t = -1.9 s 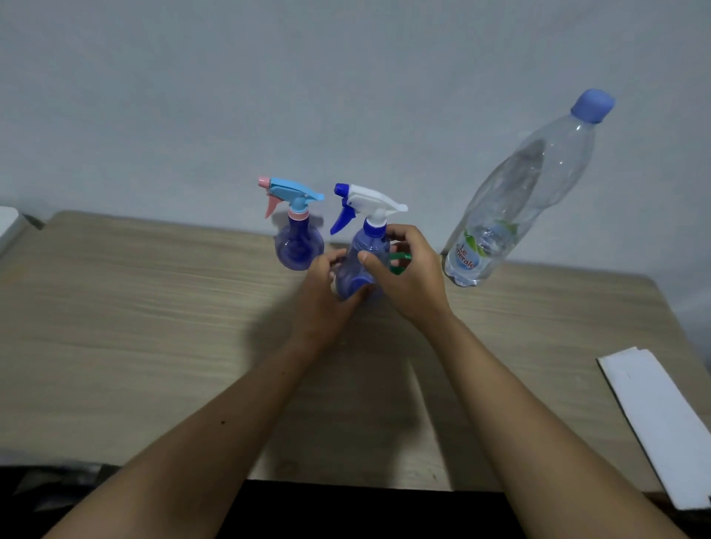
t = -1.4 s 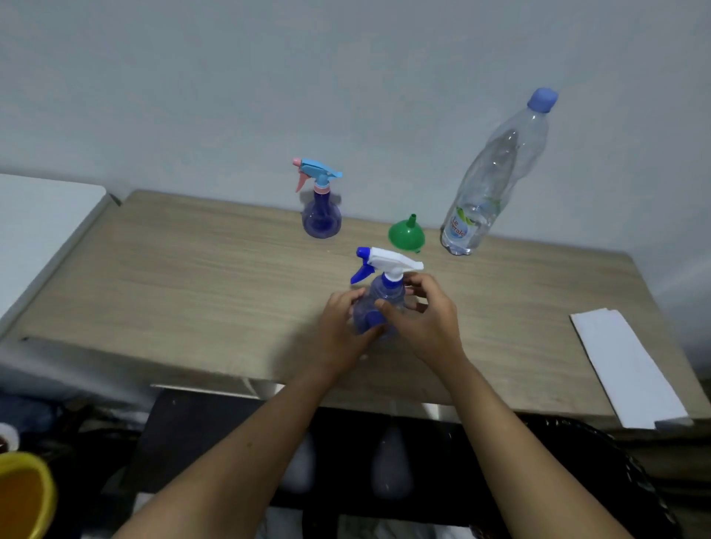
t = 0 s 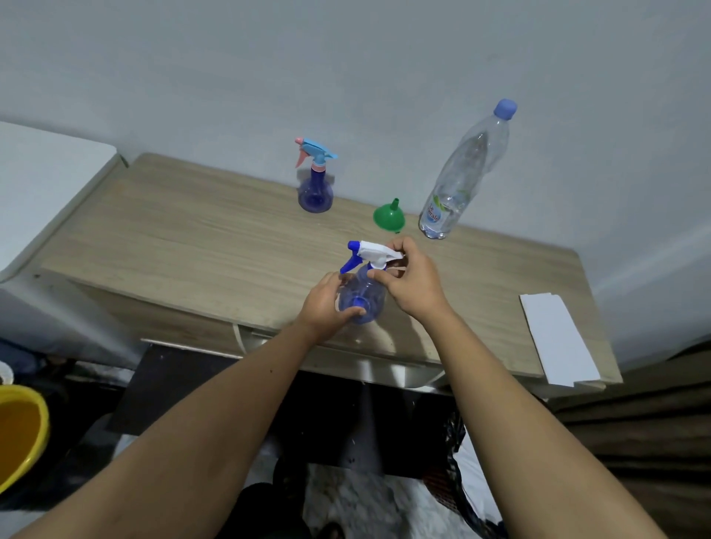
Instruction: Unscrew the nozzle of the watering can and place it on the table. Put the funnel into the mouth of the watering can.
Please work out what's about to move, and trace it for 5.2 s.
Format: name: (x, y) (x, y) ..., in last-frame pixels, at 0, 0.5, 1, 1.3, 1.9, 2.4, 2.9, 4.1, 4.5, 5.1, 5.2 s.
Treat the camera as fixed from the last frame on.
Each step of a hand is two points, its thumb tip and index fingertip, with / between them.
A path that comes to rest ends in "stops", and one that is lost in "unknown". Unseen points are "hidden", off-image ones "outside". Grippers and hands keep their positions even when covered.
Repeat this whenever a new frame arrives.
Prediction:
white and blue spray nozzle with tube: (374, 255) (374, 251) (374, 256) (375, 249) (418, 185) (500, 186) (408, 282) (396, 295) stops
left hand: (368, 307)/(352, 281) (366, 311)/(353, 284) (367, 311)/(350, 285) (368, 311)/(352, 284) (362, 315)/(349, 286) (365, 316)/(351, 283) (367, 313)/(347, 283) (352, 308)/(342, 275) stops
right hand: (372, 277)/(385, 257) (377, 277)/(390, 262) (367, 279)/(385, 258) (367, 279)/(386, 257) (413, 219)/(437, 188) (484, 218)/(516, 194) (406, 305)/(418, 281) (391, 237)/(409, 219) (380, 222)/(399, 203) (379, 228)/(395, 212) (381, 227)/(398, 212)

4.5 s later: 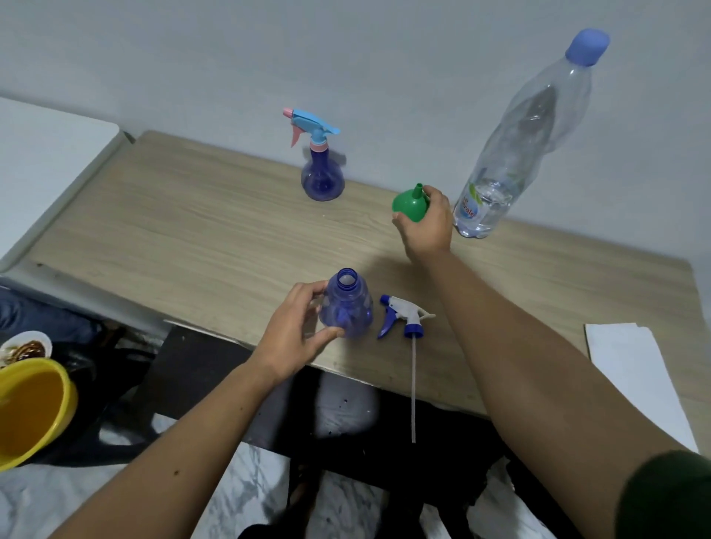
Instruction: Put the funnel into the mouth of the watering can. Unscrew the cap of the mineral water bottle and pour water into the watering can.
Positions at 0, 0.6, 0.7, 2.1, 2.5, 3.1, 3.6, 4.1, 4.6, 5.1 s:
green plastic funnel: (410, 204) (405, 209) (405, 212) (370, 276) (354, 264) (342, 265) stops
left hand: (343, 330)/(330, 285) (341, 330)/(332, 286) (342, 329)/(332, 286) (337, 336)/(333, 291) (338, 337)/(333, 289) (337, 338)/(331, 294) (340, 340)/(330, 292) (337, 337)/(327, 286) (357, 368)/(323, 343) (486, 311)/(451, 271)
right hand: (396, 215)/(424, 191) (394, 223)/(418, 203) (394, 225)/(420, 204) (337, 295)/(374, 243) (310, 294)/(339, 233) (315, 288)/(341, 227) (344, 293)/(369, 238) (407, 300)/(430, 254) (485, 252)/(511, 224) (522, 235)/(548, 205)

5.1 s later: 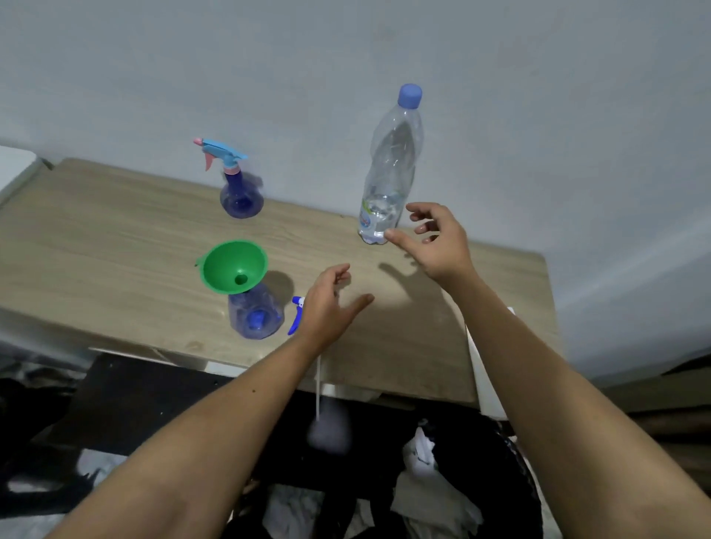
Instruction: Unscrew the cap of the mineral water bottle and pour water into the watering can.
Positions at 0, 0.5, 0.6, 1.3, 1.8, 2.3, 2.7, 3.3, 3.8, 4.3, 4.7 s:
large clear plastic water bottle: (391, 171) (393, 168) (395, 167) (397, 215) (392, 312) (383, 335) (388, 326) (385, 322) stops
light blue bottle cap: (410, 96) (410, 96) (411, 95) (413, 142) (419, 252) (407, 287) (413, 270) (387, 296) (388, 292) (374, 285) (395, 269)
left hand: (373, 298)/(347, 269) (402, 224)/(355, 184) (403, 213)/(367, 182) (404, 265)/(368, 237) (390, 364)/(360, 316) (376, 385)/(356, 328) (373, 382)/(357, 326) (370, 377)/(360, 326) stops
right hand: (386, 234)/(407, 210) (384, 193)/(425, 167) (380, 183)/(423, 157) (382, 223)/(427, 189) (369, 324)/(431, 286) (356, 352)/(426, 313) (376, 332)/(437, 294) (404, 285)/(410, 264) (401, 278)/(403, 257) (389, 275)/(386, 245) (405, 267)/(407, 232)

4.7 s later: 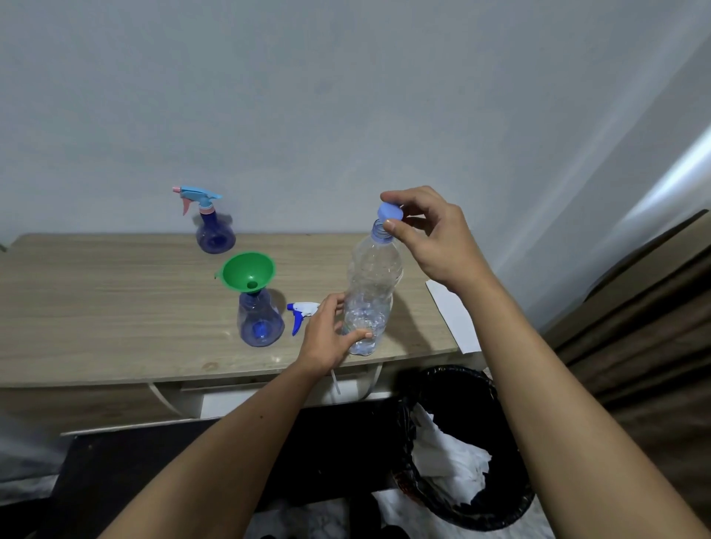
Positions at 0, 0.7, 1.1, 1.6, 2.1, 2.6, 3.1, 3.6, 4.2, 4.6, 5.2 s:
large clear plastic water bottle: (372, 288) (368, 287) (365, 286) (369, 287) (374, 288) (364, 289) (359, 290) (346, 279) (340, 293) (347, 301) (355, 294)
light blue bottle cap: (390, 212) (417, 318) (406, 336) stops
left hand: (372, 336)/(350, 301) (370, 337)/(351, 301) (368, 336)/(353, 305) (371, 337)/(355, 300) (338, 342)/(310, 314) (267, 326)/(222, 295) (267, 318)/(244, 297) stops
right hand: (388, 225)/(384, 201) (416, 329)/(417, 313) (404, 349)/(408, 333) (394, 304)/(403, 281) (356, 309)/(391, 274) (342, 307)/(380, 278) (337, 306)/(374, 275) (327, 284)/(358, 257) (317, 291)/(337, 238) (325, 305)/(335, 254) (333, 304)/(333, 252)

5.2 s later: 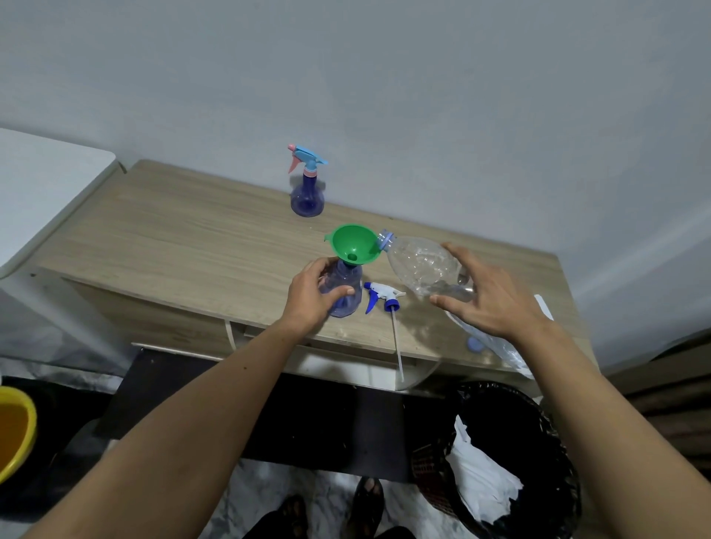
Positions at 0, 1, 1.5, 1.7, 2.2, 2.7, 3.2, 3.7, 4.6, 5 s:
large clear plastic water bottle: (459, 291) (471, 285) (474, 283) (473, 284) (474, 283) (460, 288) (449, 288) (454, 263) (482, 244) (482, 244)
right hand: (434, 295)/(444, 244) (436, 294)/(442, 240) (437, 293)/(442, 237) (437, 295)/(442, 239) (438, 294)/(442, 238) (427, 299)/(436, 244) (429, 294)/(456, 239) (436, 273)/(476, 227) (464, 250)/(510, 223) (463, 252)/(513, 225)

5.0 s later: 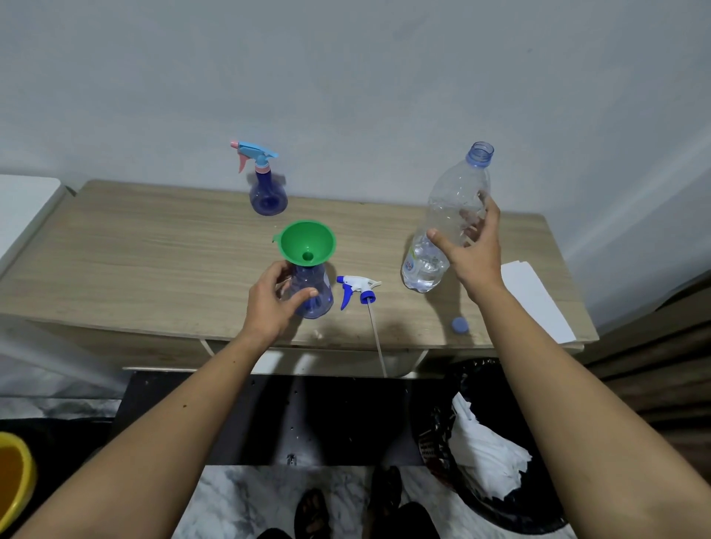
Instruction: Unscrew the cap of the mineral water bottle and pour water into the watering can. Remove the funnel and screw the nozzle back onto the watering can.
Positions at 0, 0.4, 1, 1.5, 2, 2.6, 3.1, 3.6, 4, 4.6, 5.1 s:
white and blue spray nozzle with tube: (359, 286) (359, 286) (359, 286) (359, 286) (359, 286) (359, 286) (359, 286) (359, 286) (358, 286) (362, 228) (328, 150)
green plastic funnel: (307, 243) (307, 243) (305, 245) (305, 231) (323, 215) (351, 238) (358, 245) (342, 239) stops
right hand: (428, 233)/(479, 195) (400, 245)/(453, 214) (321, 273)/(319, 265) (327, 246)/(327, 244) (354, 227)/(352, 224) (370, 251)/(370, 248) (374, 268)/(373, 264) (376, 274)/(380, 268) (361, 293)/(379, 280) (363, 247)/(380, 232) (335, 183)/(363, 165)

